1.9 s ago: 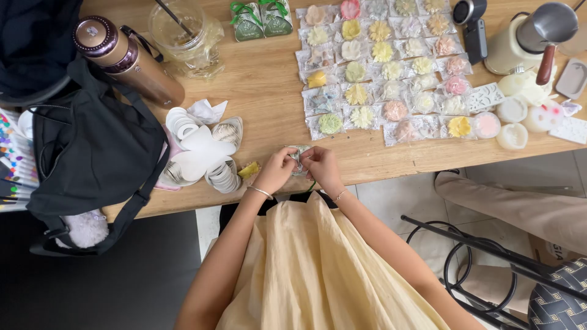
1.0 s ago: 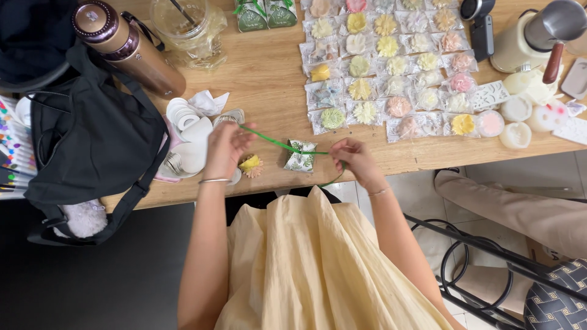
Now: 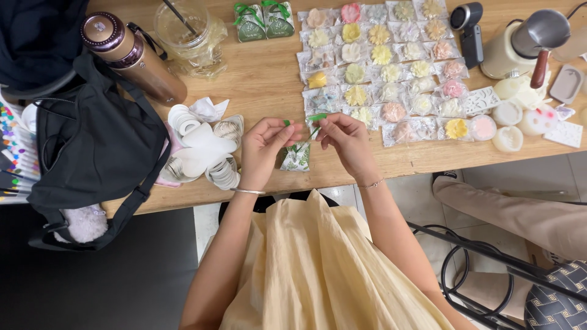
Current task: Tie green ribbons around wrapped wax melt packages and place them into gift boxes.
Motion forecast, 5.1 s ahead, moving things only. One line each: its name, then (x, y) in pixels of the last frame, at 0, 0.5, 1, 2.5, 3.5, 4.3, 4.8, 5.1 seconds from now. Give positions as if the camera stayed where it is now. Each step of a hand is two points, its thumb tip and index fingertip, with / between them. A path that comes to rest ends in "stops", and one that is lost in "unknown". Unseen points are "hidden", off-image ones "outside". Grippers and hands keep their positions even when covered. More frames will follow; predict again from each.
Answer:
green and white patterned gift box: (295, 159) (295, 159) (295, 159) (295, 159) (303, 146) (306, 151) (300, 154) (301, 155)
left hand: (289, 128)/(290, 125) (303, 128)/(300, 120) (302, 131)/(291, 115) (287, 141)/(277, 129) (221, 150)/(210, 152) (296, 149)/(304, 140) (291, 148)/(293, 146) (290, 150)/(293, 147)
right hand: (326, 121)/(319, 124) (315, 128)/(309, 127) (309, 143)/(303, 120) (330, 148)/(326, 147) (388, 129)/(392, 134) (304, 155)/(305, 143) (308, 153)/(312, 153) (308, 153)/(312, 153)

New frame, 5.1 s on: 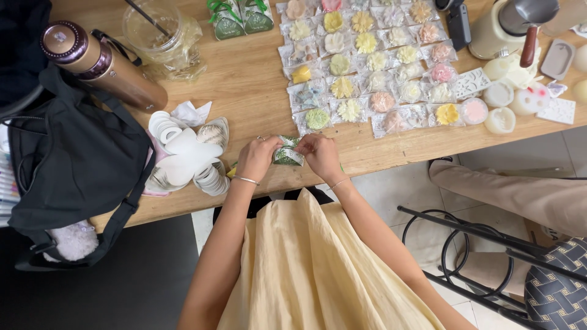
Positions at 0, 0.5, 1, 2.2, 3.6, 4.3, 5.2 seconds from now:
green and white patterned gift box: (288, 151) (291, 142) (281, 146) (279, 164) stops
green satin ribbon: (289, 145) (294, 143) (281, 149) (277, 148) (281, 154) (280, 154) (278, 160)
left hand: (278, 145)/(280, 143) (293, 145)/(282, 150) (283, 149)/(277, 142) (256, 153)/(252, 155) (282, 152)/(280, 148) (278, 150)/(274, 147) (277, 150)/(273, 147)
right hand: (297, 147)/(300, 147) (296, 150)/(304, 140) (294, 165)/(283, 153) (300, 145)/(304, 143) (288, 148)/(285, 142) (281, 156)/(286, 143) (286, 150)/(286, 147)

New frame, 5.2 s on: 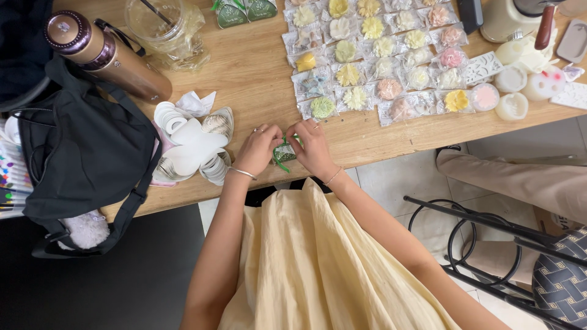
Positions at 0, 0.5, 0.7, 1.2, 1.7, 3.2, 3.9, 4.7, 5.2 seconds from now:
green and white patterned gift box: (284, 151) (284, 151) (284, 151) (283, 146) (285, 146) (238, 12) (233, 24) stops
green satin ribbon: (283, 149) (286, 142) (287, 144) (282, 140) (284, 143) (239, 16) (230, 15) stops
left hand: (282, 139)/(278, 136) (283, 144)/(281, 145) (284, 146)/(282, 144) (267, 134)/(262, 129) (264, 141)/(258, 139) (228, 9)/(234, 1) (238, 25)/outside (204, 166)/(189, 154) (191, 163)/(179, 157)
right hand: (291, 139)/(291, 135) (290, 146)/(288, 147) (293, 144)/(292, 146) (302, 139)/(302, 144) (308, 137)/(307, 142) (315, 128)/(312, 129) (314, 129)/(312, 131) (243, 138)/(235, 130) (211, 161)/(202, 156)

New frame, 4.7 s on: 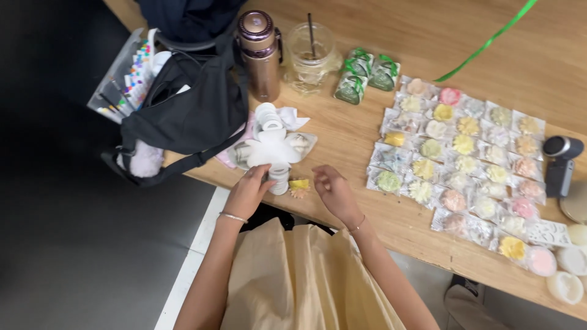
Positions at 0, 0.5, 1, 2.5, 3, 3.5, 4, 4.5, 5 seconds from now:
green and white patterned gift box: (271, 149) (269, 154) (273, 159) (351, 205) (351, 204) (346, 204) (346, 201) (350, 199) (355, 203)
wrapped light green flower wax melt: (388, 181) (388, 181) (388, 181) (388, 181) (389, 183) (382, 183) (361, 184) (352, 197) (352, 200)
left hand: (274, 183)/(269, 167) (269, 175)/(262, 165) (260, 171)/(253, 160) unknown
right hand: (318, 180)/(315, 170) (280, 182)/(275, 174) (286, 171)/(290, 171) (392, 198)/(399, 191) (389, 196)/(391, 175) (377, 194)/(390, 174) (357, 185)/(369, 176) (344, 203)/(359, 191) (365, 200)/(373, 191)

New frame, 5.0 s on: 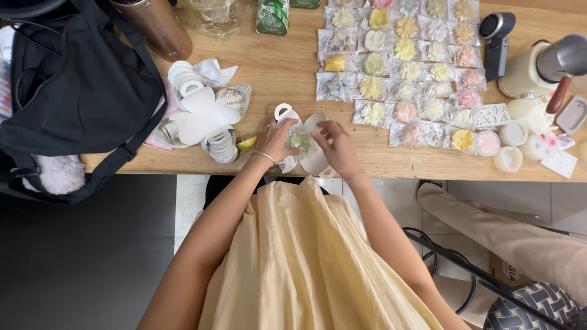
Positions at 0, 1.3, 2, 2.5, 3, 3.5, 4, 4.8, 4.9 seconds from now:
left hand: (299, 155)/(295, 122) (294, 144)/(296, 138) (290, 144)/(284, 130) (308, 147)/(306, 128) (312, 149)/(308, 133) (308, 145)/(306, 142) (307, 146)/(304, 140) (309, 142)/(307, 138) (308, 141)/(305, 137)
right hand: (311, 139)/(318, 128) (308, 137)/(304, 133) (309, 140)/(310, 137) (314, 141)/(314, 136) (313, 142)/(314, 137) (318, 151)/(315, 140) (323, 155)/(335, 133) (316, 153)/(319, 137) (316, 154)/(318, 138)

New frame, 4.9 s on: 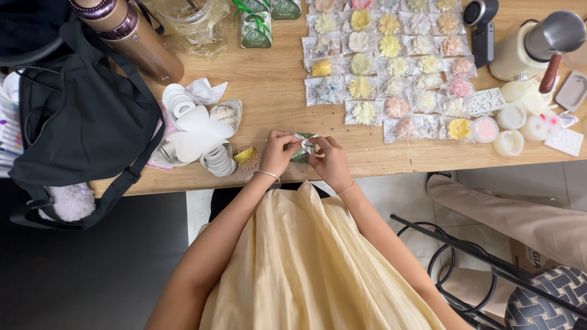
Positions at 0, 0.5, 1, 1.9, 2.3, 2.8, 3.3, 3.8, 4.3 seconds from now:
green and white patterned gift box: (304, 148) (295, 151) (293, 143) (303, 136) (303, 136) (303, 136) (303, 136) (299, 142) (295, 150)
green satin ribbon: hidden hidden outside outside outside (352, 87) (336, 145) (297, 170) (293, 169)
left hand: (301, 145)/(298, 141) (293, 139)/(291, 139) (294, 160)/(286, 145) outside outside (326, 143)/(317, 144) (303, 173)/(294, 173) (298, 142)/(298, 135) (294, 146)/(293, 140)
right hand: (310, 156)/(310, 140) (295, 151)/(298, 146) (300, 148)/(302, 136) (397, 34)/(406, 15) (430, 3)/outside (442, 42)/(438, 21) (369, 111)/(362, 109) (305, 140)/(308, 142) (302, 150)/(298, 148)

